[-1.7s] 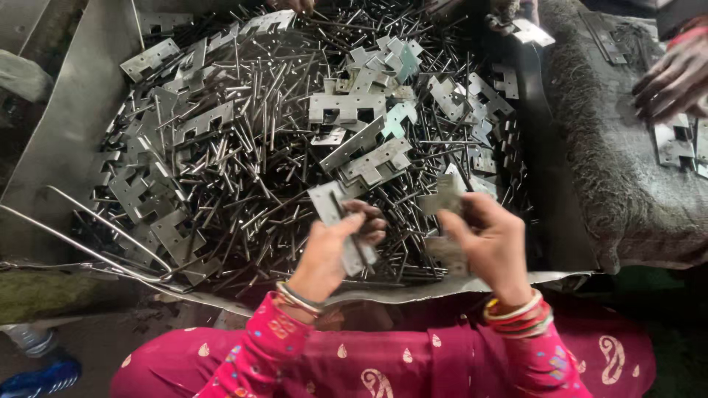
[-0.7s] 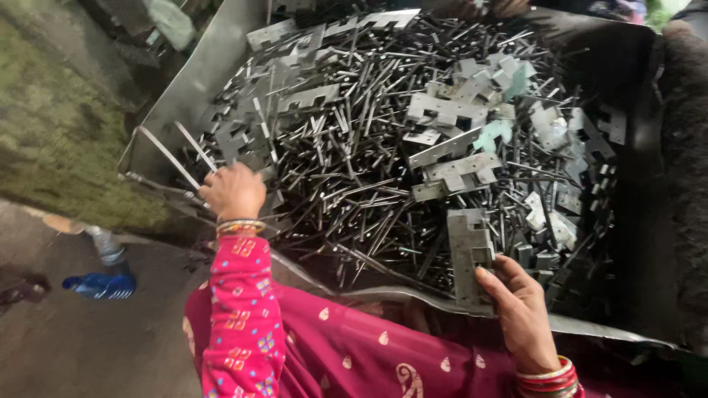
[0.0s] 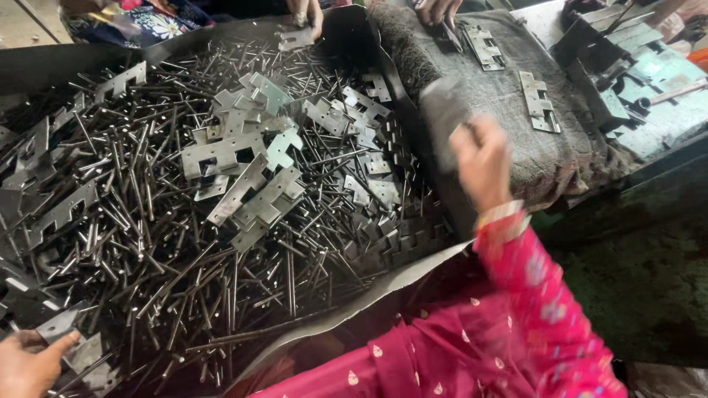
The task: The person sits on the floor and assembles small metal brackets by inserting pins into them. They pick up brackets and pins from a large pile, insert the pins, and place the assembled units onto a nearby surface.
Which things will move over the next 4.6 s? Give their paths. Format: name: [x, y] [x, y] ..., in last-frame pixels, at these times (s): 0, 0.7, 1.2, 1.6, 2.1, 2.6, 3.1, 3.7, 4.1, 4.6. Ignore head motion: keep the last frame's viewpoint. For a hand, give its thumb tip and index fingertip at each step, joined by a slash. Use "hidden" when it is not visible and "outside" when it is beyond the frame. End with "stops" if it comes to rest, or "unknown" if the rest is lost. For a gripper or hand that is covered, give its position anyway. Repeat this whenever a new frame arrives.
notched steel hinge leaf: [442, 119] [485, 99] [485, 99] [485, 99] [485, 99] [485, 99] hidden hidden hidden hidden
notched steel hinge leaf: [452, 119] [490, 98] [490, 98] [490, 98] [490, 98] [490, 98] hidden hidden hidden hidden
notched steel hinge leaf: [61, 329] [28, 315] outside [192, 266] [81, 306] [252, 275] [297, 275] [357, 236] [491, 96] [499, 108]
notched steel hinge leaf: hidden hidden [374, 190] [362, 190] [374, 179] [264, 268] [304, 266] [366, 233] [500, 96] [508, 107]
notched steel hinge leaf: hidden hidden hidden hidden hidden hidden hidden outside [3, 368] [227, 253]
steel hinge pin: hidden hidden hidden hidden [14, 279] [227, 274] [290, 286] [366, 242] [423, 193] [511, 117]
left hand: [80, 327]/[59, 336] outside outside [182, 269]/[178, 266] [90, 271]/[124, 268] [203, 252]/[255, 236] [195, 251]/[205, 249] [31, 314]/[9, 324] [48, 317]/[29, 322] [156, 282]/[148, 262]
right hand: [461, 136]/[466, 134] [391, 187]/[399, 178] [368, 205]/[376, 175] [371, 206]/[375, 184] [360, 193]/[368, 187] [269, 274]/[279, 256] [318, 271]/[308, 259] [377, 233]/[371, 224] [502, 104]/[501, 99] [346, 245]/[335, 218]

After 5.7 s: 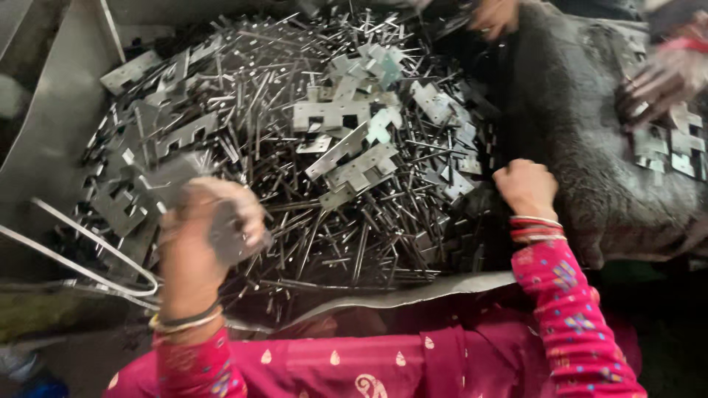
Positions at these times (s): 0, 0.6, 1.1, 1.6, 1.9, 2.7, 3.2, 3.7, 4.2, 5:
notched steel hinge leaf: [199, 205] [312, 213] [297, 213] [341, 276] [264, 212] [356, 238] [399, 248] [552, 175] [649, 137] [649, 137]
notched steel hinge leaf: hidden [417, 213] [472, 218] [447, 230] [444, 224] [374, 236] [410, 240] [567, 174] [661, 138] [661, 138]
notched steel hinge leaf: hidden hidden hidden hidden hidden hidden [117, 189] hidden hidden [317, 242]
steel hinge pin: hidden hidden hidden hidden [309, 225] [374, 232] [412, 236] hidden hidden [665, 146]
left hand: [207, 188]/[239, 203] [318, 228]/[303, 218] [314, 226]/[295, 223] [343, 276]/[343, 276] [299, 209]/[308, 208] [346, 206]/[374, 204] [137, 176]/[109, 179] [164, 180]/[159, 174] unknown
right hand: [503, 168]/[515, 170] [414, 221]/[431, 215] [491, 207]/[484, 194] [442, 242]/[446, 228] [457, 232]/[458, 221] [384, 261]/[386, 224] [419, 259]/[414, 238] [572, 203]/[579, 188] [633, 150]/[680, 142] [503, 265]/[485, 235]

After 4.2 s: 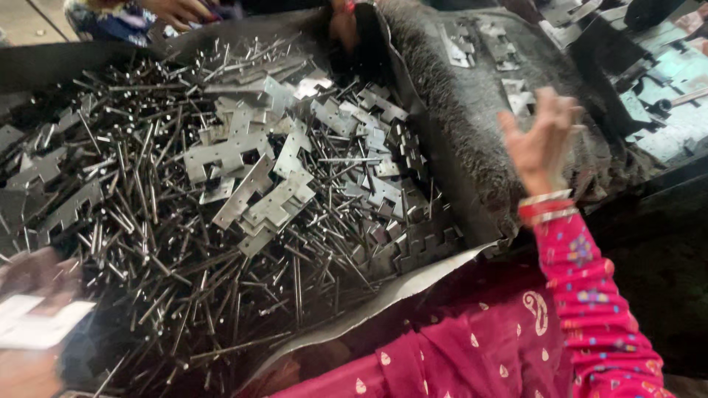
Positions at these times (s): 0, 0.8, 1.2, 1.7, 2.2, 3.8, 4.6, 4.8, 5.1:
notched steel hinge leaf: hidden [221, 295] [237, 281] [218, 278] [154, 305] [340, 256] [496, 92] [471, 93] [471, 93]
notched steel hinge leaf: hidden hidden [407, 232] [321, 225] [321, 228] [352, 247] [507, 92] [487, 90] [487, 90]
notched steel hinge leaf: hidden hidden hidden hidden hidden hidden hidden outside [114, 281]
right hand: [498, 121]/[530, 105] [432, 249]/[410, 226] [428, 241]/[413, 234] [327, 219]/[317, 206] [352, 216]/[352, 214] [370, 255]/[360, 239] [507, 89]/[534, 80] [449, 132]/[460, 119] [356, 276]/[367, 258]

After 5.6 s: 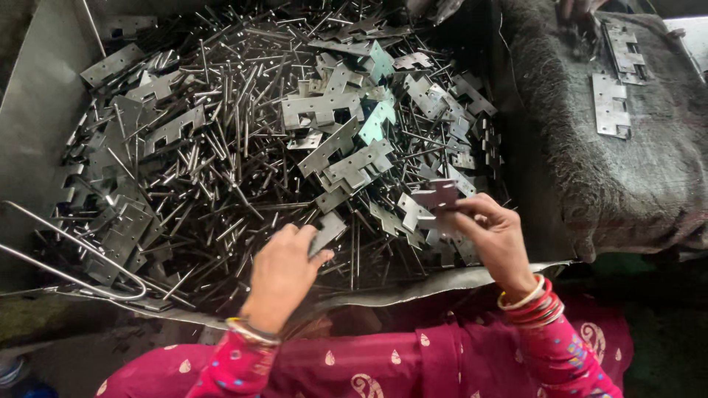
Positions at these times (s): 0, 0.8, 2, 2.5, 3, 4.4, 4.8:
notched steel hinge leaf: [321, 235] [325, 239] [363, 243] [649, 110] [607, 97] stops
notched steel hinge leaf: [440, 210] [381, 214] [380, 235] [652, 112] [620, 99] stops
notched steel hinge leaf: hidden hidden [129, 210] hidden hidden [316, 229] [304, 231]
notched steel hinge leaf: hidden hidden hidden hidden hidden [452, 218] [430, 219]
left hand: [327, 247]/[312, 232] [330, 225]/[347, 208] [144, 228]/[127, 230] unknown
right hand: [452, 216]/[450, 207] [383, 224]/[388, 195] [396, 250]/[385, 234] [647, 127]/[652, 121] [632, 121]/[645, 115] [460, 215]/[463, 207] [436, 203]/[437, 197]

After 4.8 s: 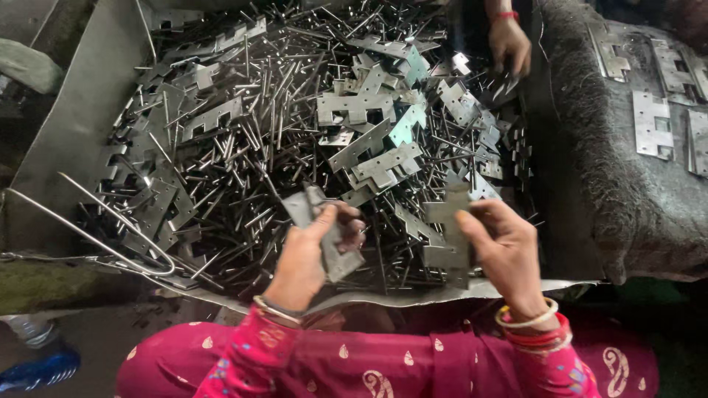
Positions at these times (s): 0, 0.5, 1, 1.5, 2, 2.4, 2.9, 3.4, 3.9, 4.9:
notched steel hinge leaf: [324, 232] [354, 245] [396, 239] [432, 242] outside [697, 199] [697, 199] [697, 199] [697, 199] hidden
notched steel hinge leaf: [451, 232] [369, 246] [407, 232] [446, 239] outside outside outside outside outside hidden
notched steel hinge leaf: hidden hidden hidden hidden hidden hidden [224, 197] [379, 227] [294, 201] [378, 245]
notched steel hinge leaf: hidden hidden hidden hidden hidden hidden hidden [451, 243] [451, 232] [389, 244]
left hand: [329, 207]/[345, 209] [341, 215]/[372, 211] [225, 182]/[220, 184] [183, 186]/[169, 192] unknown
right hand: [460, 218]/[462, 211] [394, 237]/[396, 222] [416, 248]/[409, 232] [456, 246]/[445, 232] outside [689, 205]/outside [442, 256]/[450, 243] [439, 276]/[448, 252] [447, 250]/[464, 236] [397, 270]/[392, 247]

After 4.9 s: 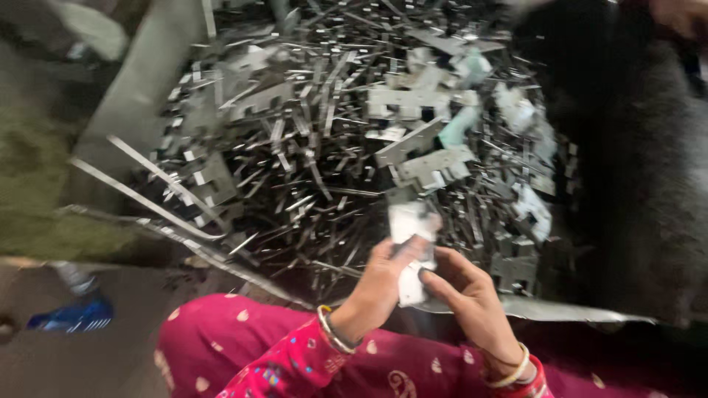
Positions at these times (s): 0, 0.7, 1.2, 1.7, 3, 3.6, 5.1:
notched steel hinge leaf: [410, 249] [444, 254] outside outside hidden hidden hidden
notched steel hinge leaf: [423, 249] [459, 254] outside outside hidden hidden hidden
notched steel hinge leaf: hidden [212, 183] hidden hidden [284, 156] [353, 173] [456, 252]
notched steel hinge leaf: hidden hidden hidden hidden [505, 254] [507, 255] [471, 248]
left hand: [417, 230]/[433, 229] [235, 204]/[212, 194] unknown
right hand: [427, 276]/[424, 252] [463, 270]/[456, 252] outside outside [497, 256]/[509, 247] [510, 274]/[515, 262] [477, 273]/[474, 252]

